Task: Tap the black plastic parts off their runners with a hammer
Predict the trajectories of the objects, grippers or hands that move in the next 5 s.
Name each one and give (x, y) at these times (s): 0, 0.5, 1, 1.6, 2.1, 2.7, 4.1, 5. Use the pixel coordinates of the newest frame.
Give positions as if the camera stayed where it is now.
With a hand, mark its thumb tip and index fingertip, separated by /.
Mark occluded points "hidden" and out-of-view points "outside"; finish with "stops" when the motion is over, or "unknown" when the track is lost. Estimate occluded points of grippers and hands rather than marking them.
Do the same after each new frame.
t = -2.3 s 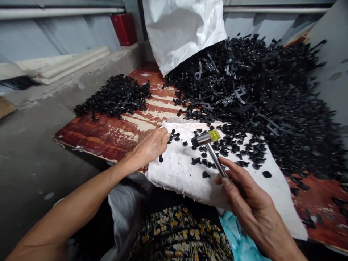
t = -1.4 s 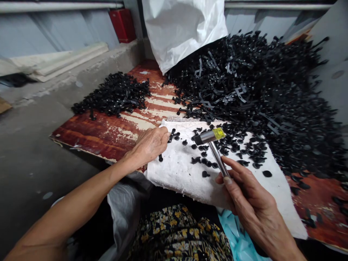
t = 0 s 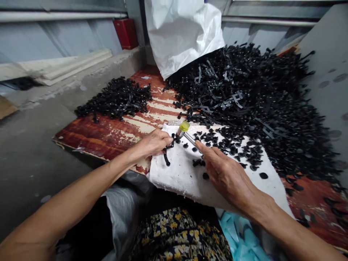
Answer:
small hammer with yellow and black tips: (191, 139) (203, 130) (195, 137) (191, 146) (203, 142) (241, 169) (219, 159) (204, 143)
black branched plastic runner: (166, 149) (167, 148) (166, 148) (184, 170) (182, 160) (176, 144) stops
left hand: (170, 141)/(166, 147) (171, 140)/(164, 146) (170, 140)/(164, 146) (186, 163)/(180, 167) (188, 148)/(182, 149) (180, 140)/(175, 140) (181, 141)/(177, 140) (180, 143)/(176, 142)
right hand: (210, 161)/(195, 143) (215, 159)/(198, 136) (213, 162)/(196, 142) (194, 158)/(194, 157) (196, 152)/(197, 150) (237, 176)/(233, 173) (229, 177)/(219, 154) (228, 173)/(211, 143)

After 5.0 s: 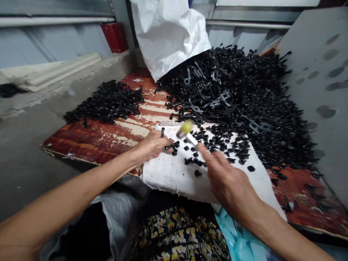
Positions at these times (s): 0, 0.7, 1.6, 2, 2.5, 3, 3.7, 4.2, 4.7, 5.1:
small hammer with yellow and black tips: (194, 141) (242, 164) (241, 163) (240, 163) (217, 143) (207, 146) (213, 152) (211, 157) (240, 166) (241, 165)
black branched plastic runner: (169, 146) (175, 153) (176, 155) (174, 155) (174, 154) (174, 156) (191, 162) (187, 162) (187, 158) (187, 157)
left hand: (173, 143)/(168, 143) (179, 149)/(172, 157) (180, 149)/(170, 155) (180, 150)/(171, 156) (177, 150)/(170, 153) (179, 151)/(170, 152) (191, 165)/(176, 169) (185, 157)/(173, 168) (189, 153)/(181, 160) (189, 154)/(179, 158)
right hand: (218, 169)/(199, 142) (246, 174)/(243, 155) (244, 175)/(239, 157) (242, 176)/(238, 157) (229, 168)/(219, 142) (227, 172)/(209, 147) (204, 162)/(203, 161) (201, 164)/(202, 168) (233, 169)/(229, 174) (232, 169)/(228, 173)

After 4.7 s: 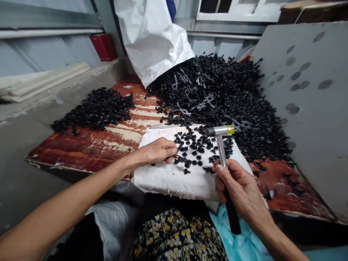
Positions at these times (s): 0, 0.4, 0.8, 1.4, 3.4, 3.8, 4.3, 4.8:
small hammer with yellow and black tips: (223, 161) (224, 161) (224, 160) (225, 161) hidden (207, 149) (235, 155) (239, 155)
left hand: (178, 153)/(171, 160) (179, 154)/(169, 158) (178, 153)/(169, 159) (177, 152)/(169, 158) (175, 155)/(167, 157) (175, 153)/(166, 157) (145, 98)/(144, 99) (169, 115)/(172, 113)

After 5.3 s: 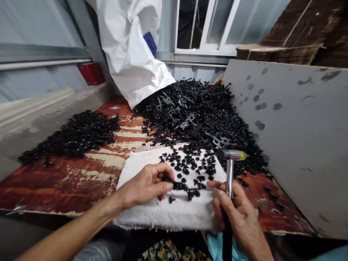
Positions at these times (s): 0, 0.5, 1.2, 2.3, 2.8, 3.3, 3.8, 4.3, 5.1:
small hammer with yellow and black tips: (229, 185) (216, 202) (196, 227) (178, 210) (180, 206) (165, 190) (187, 203) (188, 195) (178, 211)
black branched plastic runner: (177, 186) (179, 225) (148, 203) (138, 187) (137, 203) (131, 196) (132, 191) (135, 211) (134, 213)
left hand: (176, 185)/(172, 179) (185, 239)/(184, 213) (156, 203)/(158, 203) (146, 185)/(151, 184) (140, 204)/(144, 212) (133, 196)/(138, 203) (139, 190)/(137, 198) (141, 202)/(134, 223) (145, 199)/(136, 216)

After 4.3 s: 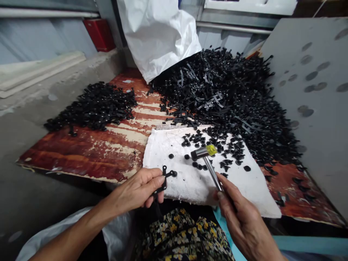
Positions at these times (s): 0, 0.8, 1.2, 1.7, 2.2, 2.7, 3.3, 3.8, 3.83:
small hammer with yellow and black tips: (214, 175) (203, 188) (200, 186) (204, 188) (208, 191) stops
black branched plastic runner: (163, 184) (163, 186) (163, 190) (165, 188) (167, 188) stops
left hand: (169, 177)/(161, 194) (175, 175)/(163, 189) (173, 180)/(167, 181) (172, 179)/(164, 172) (178, 177)/(167, 170) stops
right hand: (220, 194)/(213, 174) (208, 205)/(200, 185) (205, 200)/(195, 183) (209, 204)/(199, 186) (213, 207)/(204, 190) (214, 208)/(203, 191) (213, 210)/(202, 192) stops

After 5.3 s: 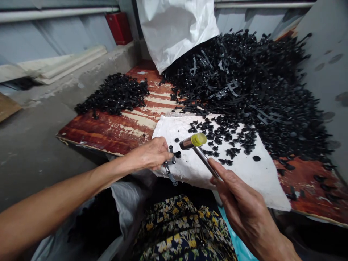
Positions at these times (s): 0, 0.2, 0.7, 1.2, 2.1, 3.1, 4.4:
small hammer with yellow and black tips: (208, 164) (202, 163) (229, 164) (209, 163) (195, 144) (211, 151) (208, 151)
black branched plastic runner: (169, 164) (168, 162) (168, 161) (166, 162) (172, 164) (167, 141) (167, 134)
left hand: (171, 157)/(166, 154) (170, 157)/(168, 153) (171, 157)/(167, 154) (170, 156)/(167, 152) (183, 152)/(170, 145) (172, 137)/(167, 129) (172, 132)/(167, 126)
right hand: (220, 185)/(210, 158) (217, 186)/(206, 159) (228, 188)/(219, 160) (219, 183)/(208, 157) (186, 149)/(189, 142) (206, 156)/(207, 151) (202, 155)/(205, 148)

